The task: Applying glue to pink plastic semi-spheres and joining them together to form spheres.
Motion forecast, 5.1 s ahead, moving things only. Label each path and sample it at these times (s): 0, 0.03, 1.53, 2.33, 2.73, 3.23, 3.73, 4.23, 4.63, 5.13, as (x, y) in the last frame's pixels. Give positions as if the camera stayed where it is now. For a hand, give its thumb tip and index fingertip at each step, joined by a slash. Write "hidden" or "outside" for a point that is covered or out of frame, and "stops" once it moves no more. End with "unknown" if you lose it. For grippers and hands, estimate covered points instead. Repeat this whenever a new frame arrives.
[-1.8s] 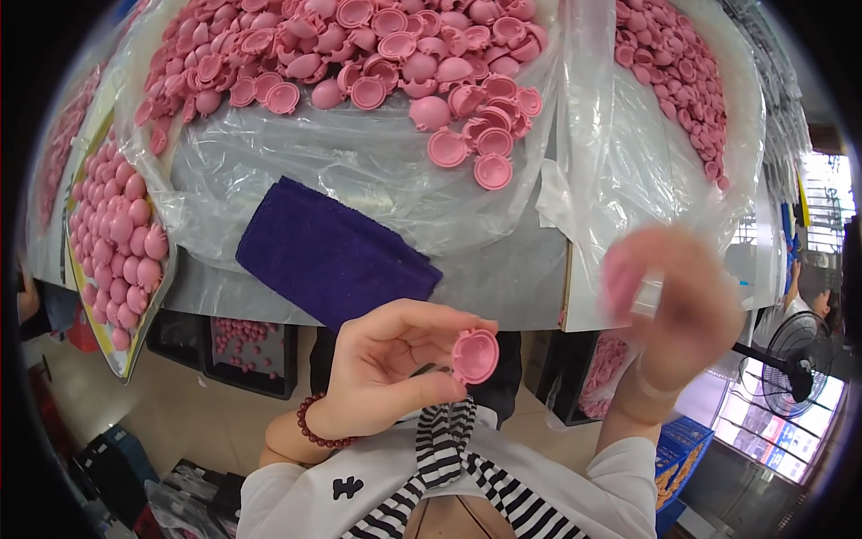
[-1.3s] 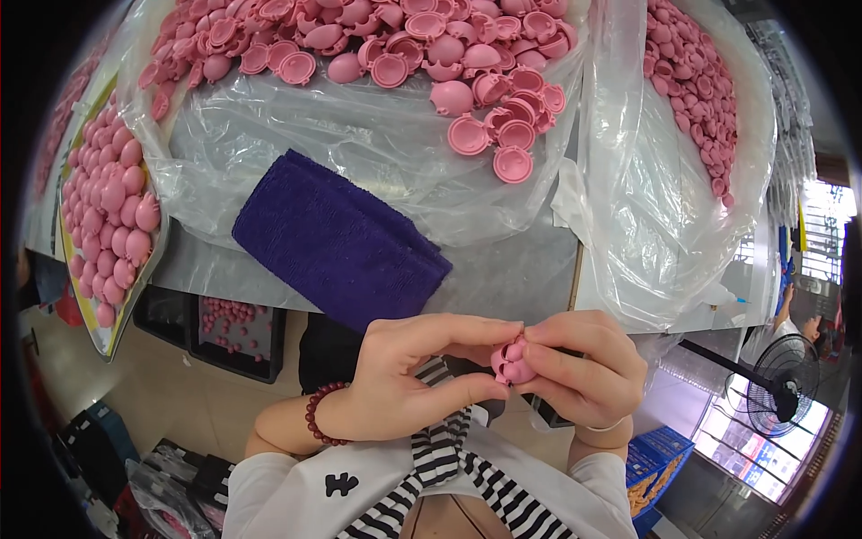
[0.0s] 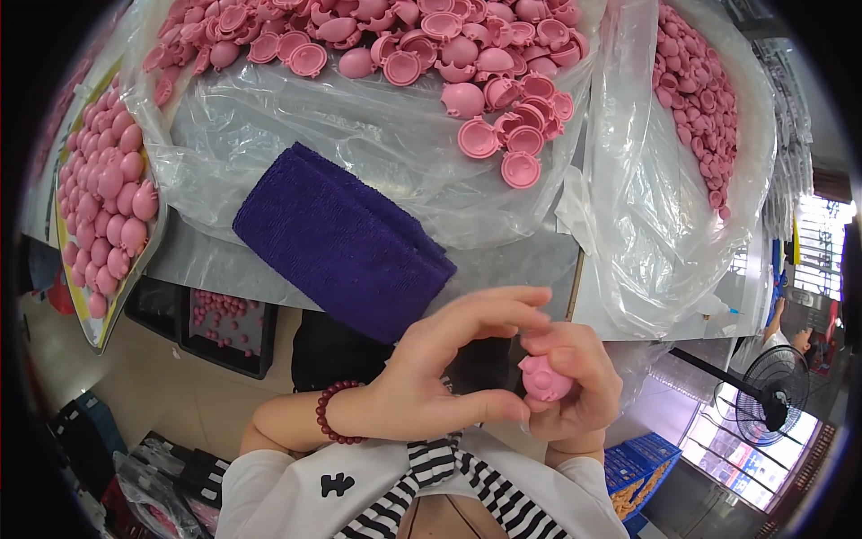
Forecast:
pink plastic half-sphere: (539, 383) (537, 384) (517, 398) (271, 237) hidden hidden hidden hidden hidden hidden
pink plastic half-sphere: (550, 375) (548, 376) (526, 391) (276, 220) hidden hidden hidden hidden hidden hidden
heap of pink half-spheres: (698, 94) (698, 94) (698, 94) (698, 94) (698, 94) (698, 94) (698, 94) (683, 99) (685, 124) (632, 173)
left hand: (520, 410)/(533, 321) (524, 411)/(541, 320) (515, 442)/(530, 370) (269, 252)/(255, 203) (106, 151)/(105, 134) (85, 123)/(94, 101) unknown
right hand: (514, 378)/(539, 357) (514, 383)/(537, 358) (547, 407)/(537, 388) (595, 378)/(589, 329) (622, 372)/(587, 360) (604, 384)/(568, 377) (741, 251)/(743, 221) (707, 111)/(722, 118) (692, 136)/(704, 127) (677, 93)/(694, 86)

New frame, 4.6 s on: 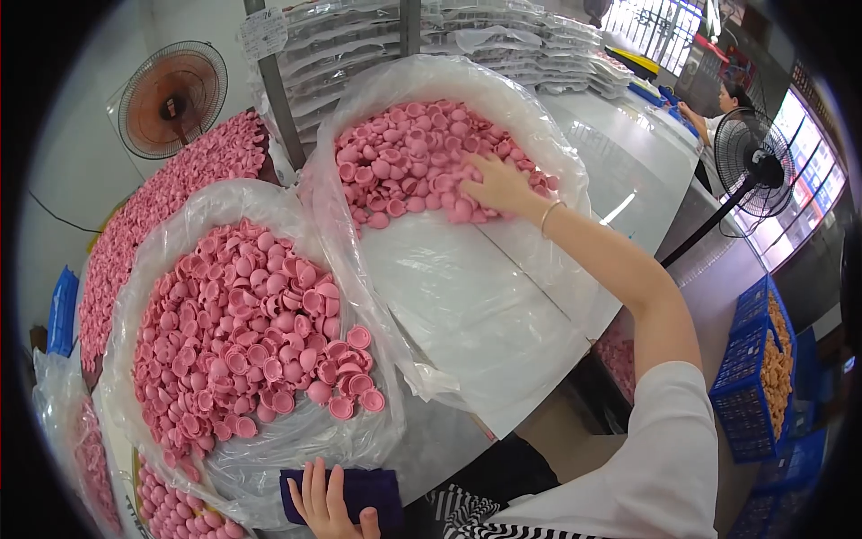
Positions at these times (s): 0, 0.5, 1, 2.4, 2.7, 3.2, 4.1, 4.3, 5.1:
heap of pink half-spheres: (455, 186) (459, 277) (451, 302) (466, 316) (474, 324) (471, 318) (475, 304) (475, 304) (475, 320)
left hand: (371, 506)/(334, 471) (369, 512)/(338, 476) (366, 510)/(341, 476) (367, 502)/(346, 476) (366, 502)/(347, 478) (369, 502)/(350, 478) stops
right hand: (466, 188)/(470, 162) (418, 192)/(425, 161) (446, 286)/(432, 256) (359, 268)/(349, 236) (390, 285)/(384, 257) (426, 264)/(418, 255) (451, 196)/(448, 182) (431, 200)/(425, 183) (365, 273)/(362, 266)

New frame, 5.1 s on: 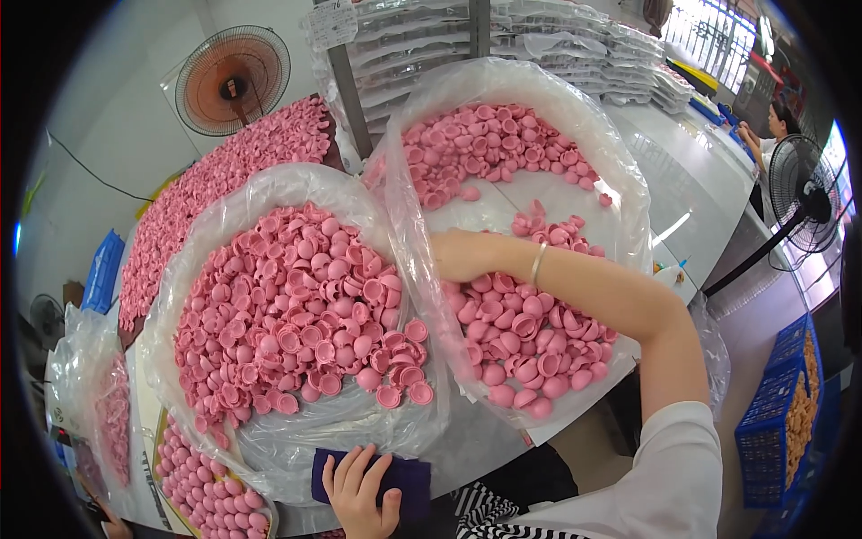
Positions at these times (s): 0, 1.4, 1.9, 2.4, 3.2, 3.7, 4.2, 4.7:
right hand: (426, 265)/(424, 258) (532, 219)/(540, 218) (574, 186)/(576, 180) (493, 206)/(478, 185) (451, 194)/(450, 180) (425, 222)/(415, 212) (471, 206)/(464, 203) (583, 180)/(586, 161)

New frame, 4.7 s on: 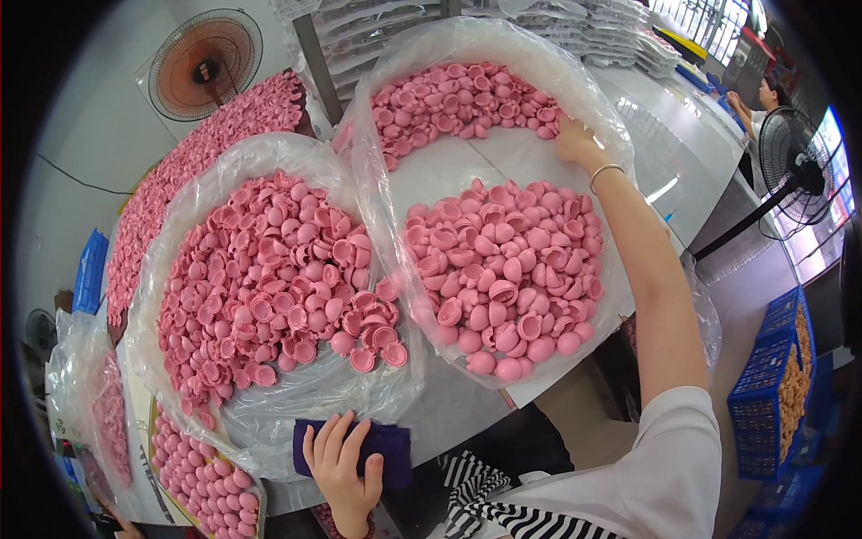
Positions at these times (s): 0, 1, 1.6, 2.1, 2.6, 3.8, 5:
glue bottle with blue nozzle: hidden hidden hidden hidden hidden (532, 417) (516, 470)
right hand: (559, 138)/(562, 120) (553, 143)/(553, 144) (521, 168)/(517, 152) (495, 183)/(489, 181) (646, 216)/(642, 188) (530, 442)/(513, 401) (514, 512)/(490, 453)

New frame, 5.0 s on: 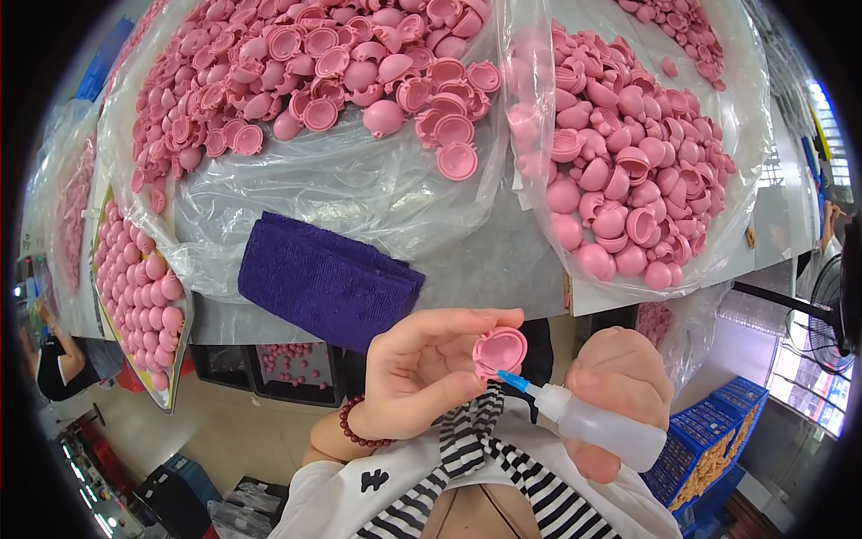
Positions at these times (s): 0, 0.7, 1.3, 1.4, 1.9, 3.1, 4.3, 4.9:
pink plastic half-sphere: hidden hidden (500, 354) (500, 354) (499, 350) (492, 366) (432, 339) (474, 346)
pink plastic half-sphere: hidden hidden hidden hidden hidden hidden (486, 297) (487, 339)
glue bottle with blue nozzle: (601, 426) (604, 414) (619, 406) (616, 404) (614, 402) (745, 237) stops
right hand: (564, 487)/(572, 381) (591, 496)/(592, 365) (612, 492)/(608, 361) (611, 490)/(607, 359) (597, 482)/(597, 366) (757, 260)/(776, 266) (503, 318)/(499, 279) (500, 350)/(497, 325)

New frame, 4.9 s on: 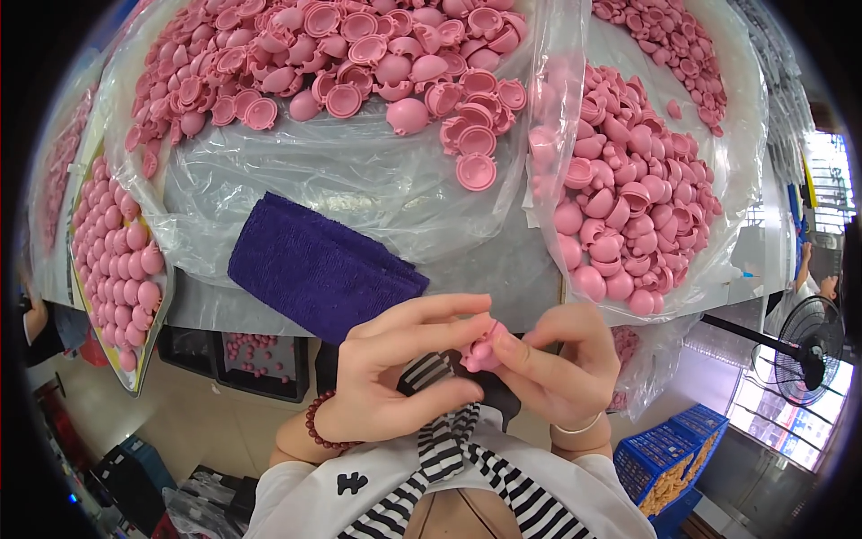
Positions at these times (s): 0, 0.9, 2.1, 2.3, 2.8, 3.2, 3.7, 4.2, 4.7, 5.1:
pink plastic half-sphere: (478, 353) (472, 385) hidden hidden hidden hidden hidden hidden hidden hidden
pink plastic half-sphere: (490, 348) (476, 375) hidden hidden hidden hidden hidden hidden hidden hidden
glue bottle with blue nozzle: (725, 274) (725, 274) (620, 378) (568, 307) hidden hidden hidden hidden hidden hidden
small lighter: hidden hidden (725, 264) (736, 276) (591, 331) (593, 327) (594, 327) (595, 329) (594, 328) (624, 337)
left hand: (479, 384)/(487, 323) (475, 420)/(477, 364) (593, 377)/(596, 363) (555, 316)/(555, 298) (555, 322)/(557, 302) (553, 322)/(559, 301) (555, 323)/(560, 301) (557, 321)/(565, 300) stops
right hand: (498, 359)/(505, 334) (473, 415)/(477, 334) (727, 271)/(735, 267) (733, 286)/(725, 281) (604, 325)/(580, 330) (603, 323)/(584, 322) (605, 322)/(585, 328) (605, 327)/(585, 331) (605, 324)/(586, 329) (637, 335)/(621, 331)

